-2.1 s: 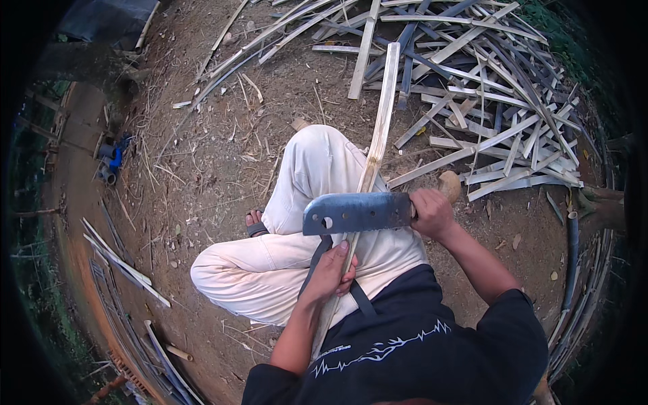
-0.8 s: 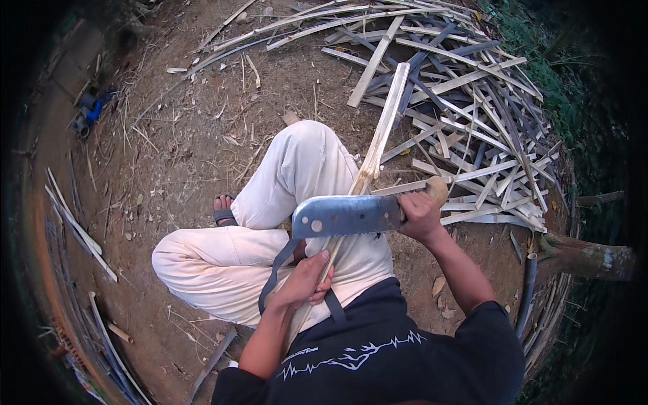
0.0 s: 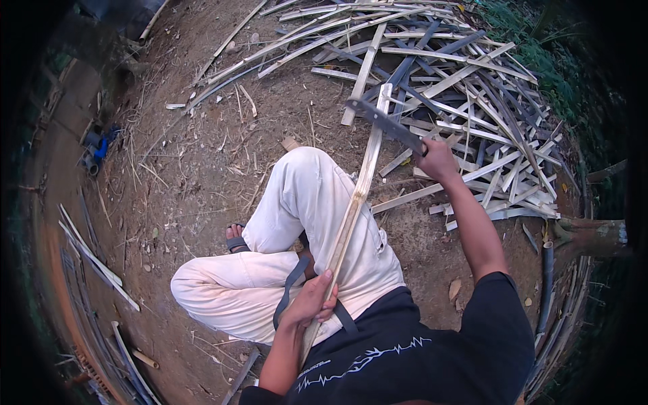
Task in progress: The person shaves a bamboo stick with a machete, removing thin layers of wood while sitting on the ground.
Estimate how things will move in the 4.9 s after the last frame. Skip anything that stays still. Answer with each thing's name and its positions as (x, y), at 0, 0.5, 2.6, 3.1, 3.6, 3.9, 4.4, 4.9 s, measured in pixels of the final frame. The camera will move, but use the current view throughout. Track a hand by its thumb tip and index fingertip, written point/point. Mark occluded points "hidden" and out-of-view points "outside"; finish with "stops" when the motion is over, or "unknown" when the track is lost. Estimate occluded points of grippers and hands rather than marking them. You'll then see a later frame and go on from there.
machete with holed blade: (395, 130) (387, 129) (364, 177) (378, 124) (366, 146) (375, 123) (377, 143) (341, 247)
long split bamboo strip: (346, 229) (345, 225) (333, 233) (332, 239) (332, 240) (331, 239) (334, 233) (336, 221)
left hand: (329, 270)/(336, 292) (328, 269)/(334, 289) (316, 282)/(323, 301) (310, 297)/(318, 316) (312, 297)/(321, 316) (309, 299)/(319, 317) (321, 288)/(318, 296) (319, 273)/(321, 276)
right hand: (416, 156)/(420, 150) (414, 149)/(418, 142) (400, 172)/(405, 166) (401, 147)/(406, 142) (395, 156)/(398, 148) (394, 146)/(401, 145) (406, 168)/(412, 167) (379, 242)/(382, 234)

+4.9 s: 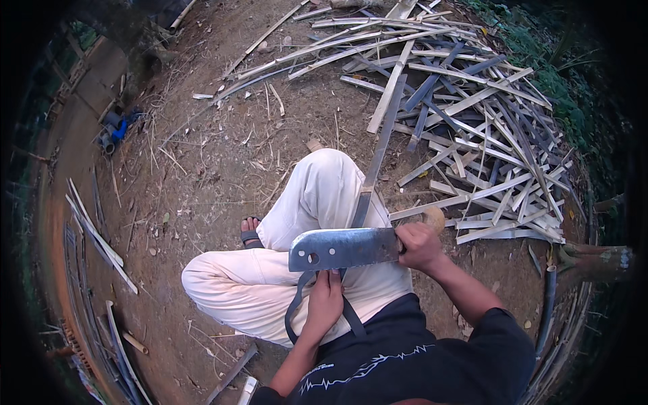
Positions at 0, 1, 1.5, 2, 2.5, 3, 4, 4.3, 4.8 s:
machete with holed blade: (359, 247) (388, 173) (402, 131) (400, 150) (363, 236) (376, 193) (372, 189) (381, 173) (392, 150)
long split bamboo strip: (358, 221) (349, 242) (342, 253) (342, 251) (341, 257) (342, 250) (341, 247) (344, 248) (347, 250)
left hand: (336, 269)/(337, 273) (325, 300)/(323, 306) (315, 310)/(315, 315) (316, 309)/(315, 314) (318, 292)/(326, 313) (318, 297)/(323, 317) (323, 297)/(324, 313) stops
right hand: (396, 246)/(401, 238) (416, 183)/(422, 178) (420, 157)/(426, 151) (419, 172)/(425, 167) (401, 235)/(408, 229) (409, 203)/(415, 197) (407, 202)/(411, 198) (414, 190)/(420, 186) (419, 172)/(422, 165)

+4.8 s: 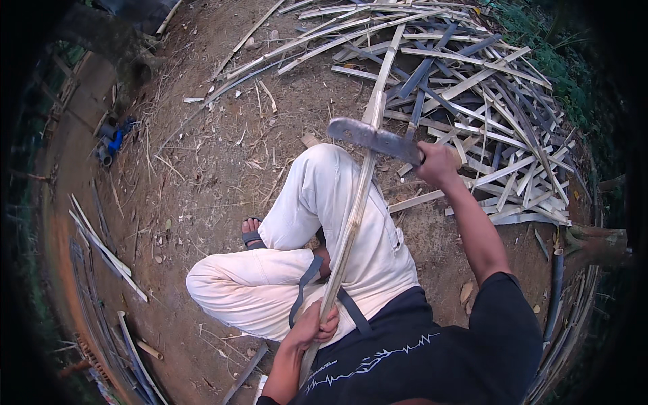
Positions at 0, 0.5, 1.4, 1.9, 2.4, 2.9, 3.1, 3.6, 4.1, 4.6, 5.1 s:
machete with holed blade: (387, 143) (363, 171) (389, 108) (397, 126) (269, 172) (271, 156) (283, 154) (319, 109) (373, 97) (412, 117) (380, 90)
long split bamboo strip: (346, 249) (340, 251) (328, 252) (285, 220) (125, 187) (139, 236) (142, 257) (153, 253) (193, 303) (262, 207) (329, 188)
left hand: (325, 300)/(330, 318) (321, 302)/(325, 319) (314, 307)/(319, 324) (286, 244)/(287, 244) (107, 176)/(117, 172) (76, 234)/(83, 219) (79, 261)/(81, 242) (99, 338)/(92, 334) (136, 350)/(117, 353) (270, 267)/(261, 278) (332, 244)/(317, 230)
right hand: (416, 163)/(419, 156) (399, 165)/(403, 158) (406, 133)/(412, 133) (399, 160)/(408, 169) (295, 251)/(307, 234) (296, 242)/(300, 226) (305, 243)/(308, 227) (339, 200)/(344, 182) (397, 166)/(394, 151) (399, 180)/(411, 181) (330, 155)/(351, 152)

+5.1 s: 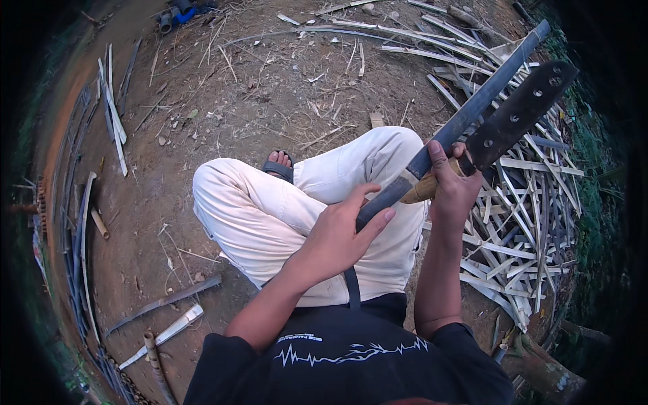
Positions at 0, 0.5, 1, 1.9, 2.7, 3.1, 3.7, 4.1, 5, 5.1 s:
machete with holed blade: (505, 127) (511, 120) (497, 104) (360, 234) (385, 210) (391, 206) (345, 263) (363, 234) (403, 197) (421, 186)
long split bamboo strip: (417, 168) (408, 179) (404, 182) (396, 199) (402, 190) (406, 188) (397, 204) (400, 201) (392, 204) (395, 204)
left hand: (391, 216)/(376, 197) (331, 258)/(329, 225) (354, 250)/(347, 269) (368, 252)/(371, 242) (373, 244)/(369, 243) (368, 254)/(362, 253) (364, 281)/(364, 236) (363, 260)/(366, 241) (350, 261)/(351, 247) (351, 261)/(353, 247)
right hand: (438, 144)/(452, 153) (452, 125)/(468, 133) (461, 131)/(467, 143) (399, 274)/(414, 263) (418, 254)/(430, 245) (423, 249)/(435, 242) (393, 299)/(407, 279) (402, 279)/(416, 267) (426, 242)/(437, 234) (438, 230)/(446, 226)

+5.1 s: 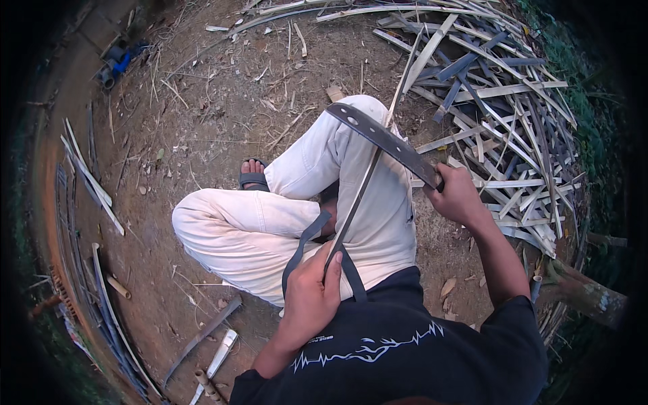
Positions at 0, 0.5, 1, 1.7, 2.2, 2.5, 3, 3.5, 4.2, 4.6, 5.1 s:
machete with holed blade: (394, 148) (370, 178) (360, 194) (378, 155) (408, 104) (402, 96) (369, 177) (386, 179) (405, 89) (302, 195) (252, 147)
long split bamboo strip: (366, 181) (354, 200) (339, 218) (346, 200) (340, 188) (355, 188) (357, 201) (370, 198) (343, 185) (296, 232) (266, 231)
left hand: (338, 256)/(336, 241) (329, 271)/(328, 259) (305, 311)/(296, 292) (276, 350)/(274, 331) (248, 360)/(239, 353) (293, 329)/(269, 297) (350, 240)/(347, 247) (362, 243)/(356, 234) (328, 289)/(320, 286) (305, 260)/(302, 262) (267, 219)/(278, 230)
right hand: (427, 189)/(435, 181) (419, 196)/(426, 187) (414, 202)/(421, 190) (418, 178)/(424, 173) (419, 137)/(429, 145) (391, 134)/(408, 149) (401, 206)/(413, 200) (426, 193)/(439, 193) (428, 129)/(439, 128) (360, 194)/(361, 180) (272, 188)/(294, 187)

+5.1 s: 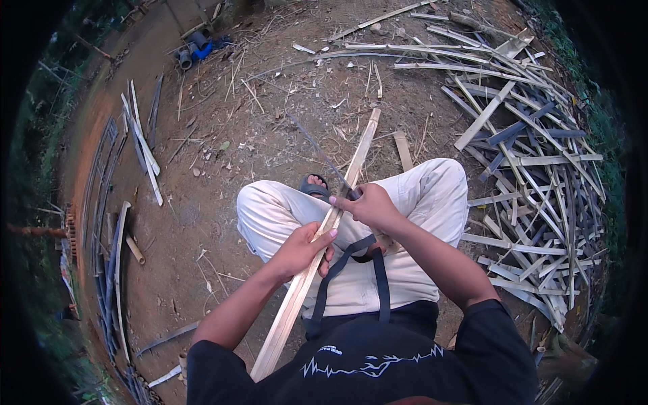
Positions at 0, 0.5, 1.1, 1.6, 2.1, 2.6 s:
machete with holed blade: (329, 164) (342, 156) (315, 181) (298, 198) (315, 223) (361, 172)
long split bamboo strip: (322, 238) (276, 230) (145, 250) (208, 210) (267, 236) (246, 234)
left hand: (329, 227)/(333, 240) (231, 318)/(190, 258) (87, 250)/(130, 242) (65, 255)/(107, 264) (97, 343)/(144, 340) (86, 311)/(129, 314)
right hand: (338, 203)/(355, 208) (311, 171)/(317, 177) (332, 225)/(343, 223) (343, 246)/(344, 224) (368, 236)/(372, 224) (387, 202)/(393, 196)

